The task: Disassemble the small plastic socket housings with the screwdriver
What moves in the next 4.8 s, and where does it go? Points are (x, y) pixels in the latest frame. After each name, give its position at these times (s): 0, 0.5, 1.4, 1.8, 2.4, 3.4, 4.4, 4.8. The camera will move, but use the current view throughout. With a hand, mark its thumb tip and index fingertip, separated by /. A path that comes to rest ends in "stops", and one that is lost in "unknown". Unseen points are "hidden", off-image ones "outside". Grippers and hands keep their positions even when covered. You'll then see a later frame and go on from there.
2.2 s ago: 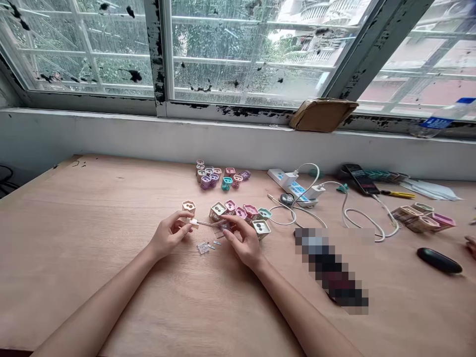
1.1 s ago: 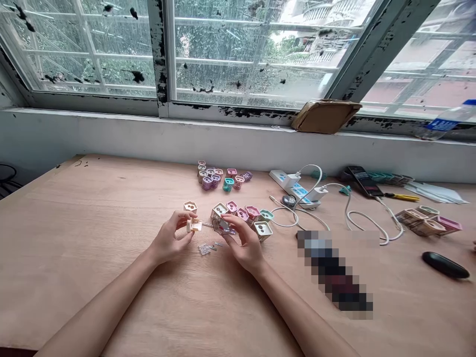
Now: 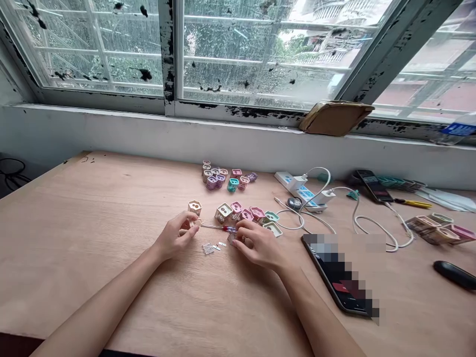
beige socket core: (193, 224) (193, 225) (192, 221) (199, 226) (204, 237) (208, 239) (207, 237) (207, 234)
clear plastic outer housing: (234, 239) (242, 241) (244, 242) hidden hidden hidden hidden hidden
clear plastic insert plate: (208, 249) (208, 249) (214, 242) (216, 239) (214, 236) (215, 240) (214, 236) (214, 235)
left hand: (198, 227)/(197, 224) (198, 227)/(198, 223) (195, 226)/(196, 217) (199, 233)/(202, 219) (207, 243)/(211, 228) (210, 247)/(215, 228) (211, 247)/(214, 229) (211, 246)/(212, 224)
right hand: (234, 239)/(237, 244) (236, 237)/(239, 241) (212, 251)/(201, 243) (217, 244)/(217, 240) (218, 241)/(219, 238) (220, 241)/(211, 230) stops

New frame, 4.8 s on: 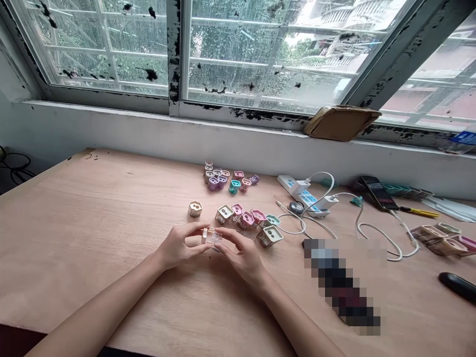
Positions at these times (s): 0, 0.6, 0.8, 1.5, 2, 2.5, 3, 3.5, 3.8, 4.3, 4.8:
left hand: (210, 246)/(212, 225) (208, 245)/(213, 226) (207, 245)/(213, 227) (207, 244)/(211, 229) (211, 244)/(212, 228) (212, 241)/(210, 236) (211, 239)/(206, 231) (213, 246)/(211, 227) stops

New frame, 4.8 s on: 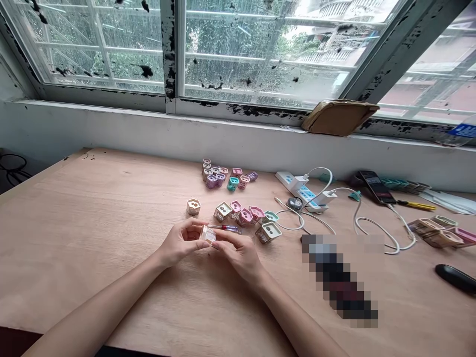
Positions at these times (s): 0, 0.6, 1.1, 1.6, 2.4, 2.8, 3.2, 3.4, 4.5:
beige socket core: (205, 233) (200, 226) (196, 221) (193, 218) (193, 219) (194, 221) (195, 221) (194, 220) (196, 224)
clear plastic insert plate: (210, 236) (206, 228) (202, 223) (198, 218) (198, 219) (199, 222) (200, 222) (200, 221) (202, 225)
red and blue screwdriver: (227, 228) (227, 228) (227, 228) (226, 229) (243, 231) (239, 233) (240, 231) (244, 229) (241, 232)
left hand: (211, 245)/(208, 227) (206, 234)/(202, 220) (204, 229)/(200, 215) (198, 224)/(194, 210) (198, 223)/(197, 213) (199, 224)/(198, 214) (199, 224)/(199, 214) (199, 224)/(199, 214) (202, 228)/(202, 218)
right hand: (214, 240)/(207, 231) (227, 230)/(222, 233) (235, 230)/(238, 244) (233, 232)/(231, 230) (242, 225)/(241, 229) (239, 226)/(237, 230) (242, 224)/(240, 229) (248, 220)/(246, 225) (243, 221)/(243, 232)

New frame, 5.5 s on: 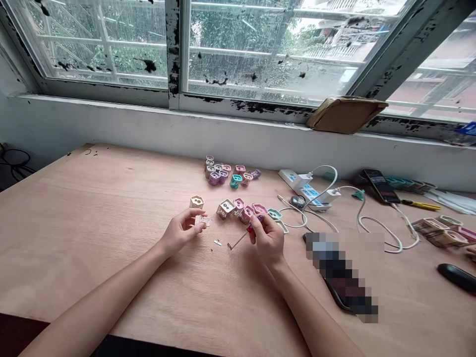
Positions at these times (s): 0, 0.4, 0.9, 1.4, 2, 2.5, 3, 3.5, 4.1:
beige socket core: (200, 221) (200, 222) (200, 221) (201, 221) (209, 235) (209, 237) stops
clear plastic insert plate: (206, 221) (206, 222) (205, 221) (206, 221) (215, 237) (216, 239) stops
red and blue screwdriver: (248, 230) (249, 228) (244, 235) (246, 234) (250, 226) (249, 223) (248, 238) (241, 246) (248, 241)
small metal contact strip: (229, 246) (226, 247) (229, 256) (228, 256) (223, 240) (220, 233) (219, 234) (220, 236) hidden
left hand: (205, 224)/(205, 214) (206, 224)/(205, 215) (205, 224)/(204, 215) (206, 225)/(205, 216) (213, 242)/(216, 225) (214, 245)/(216, 226) (213, 247)/(215, 228) (213, 247)/(216, 229) (212, 247)/(218, 241)
right hand: (251, 214)/(252, 227) (254, 213)/(252, 224) (243, 221)/(246, 232) (246, 217)/(248, 228) (259, 214)/(252, 219) (263, 214)/(254, 218) (254, 238)/(252, 233) (244, 251)/(241, 247) (255, 241)/(251, 238)

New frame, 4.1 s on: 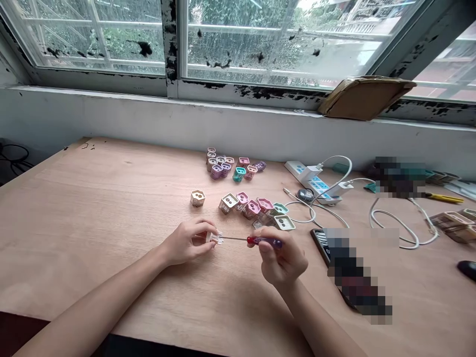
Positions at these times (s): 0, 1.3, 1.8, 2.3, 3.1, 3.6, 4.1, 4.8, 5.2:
red and blue screwdriver: (252, 240) (254, 233) (253, 233) (254, 232) (252, 233) (246, 230) (244, 226) (255, 223) (253, 223)
left hand: (213, 244)/(219, 237) (214, 245)/(217, 240) (214, 245)/(217, 235) (214, 246)/(218, 240) (214, 246)/(218, 240) (208, 234)/(210, 230) (209, 236)/(211, 231) (211, 241)/(213, 236) (212, 241)/(213, 237)
right hand: (260, 240)/(255, 236) (264, 230)/(258, 229) (264, 230)/(257, 229) (265, 228)/(259, 228) (262, 230)/(255, 228) (250, 223)/(248, 227) (248, 221)/(245, 224) (264, 212)/(262, 218) (260, 214)/(258, 220)

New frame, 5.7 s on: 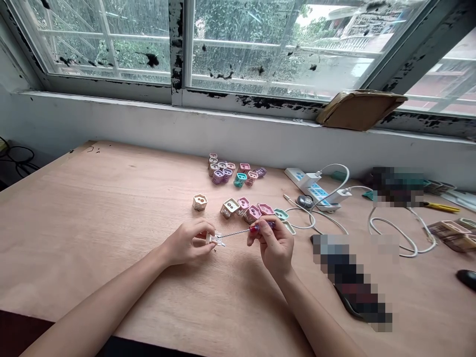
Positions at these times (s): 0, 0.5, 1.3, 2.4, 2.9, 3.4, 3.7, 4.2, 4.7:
red and blue screwdriver: (253, 229) (252, 230) (254, 229) (253, 227) (251, 231) (249, 233) (245, 232) (241, 228) (241, 230)
left hand: (213, 244)/(215, 239) (214, 245)/(216, 240) (214, 247)/(216, 242) (215, 249)/(216, 245) (214, 250)/(215, 245) (212, 247)/(214, 244) (210, 245)/(215, 244) (206, 238)/(213, 228) (205, 239)/(212, 233)
right hand: (260, 220)/(258, 225) (259, 220)/(256, 226) (261, 218)/(258, 225) (260, 216)/(256, 223) (257, 223)/(255, 228) (256, 228)/(252, 230) (249, 225)/(249, 230) (241, 224)/(243, 231) (238, 228)/(242, 231)

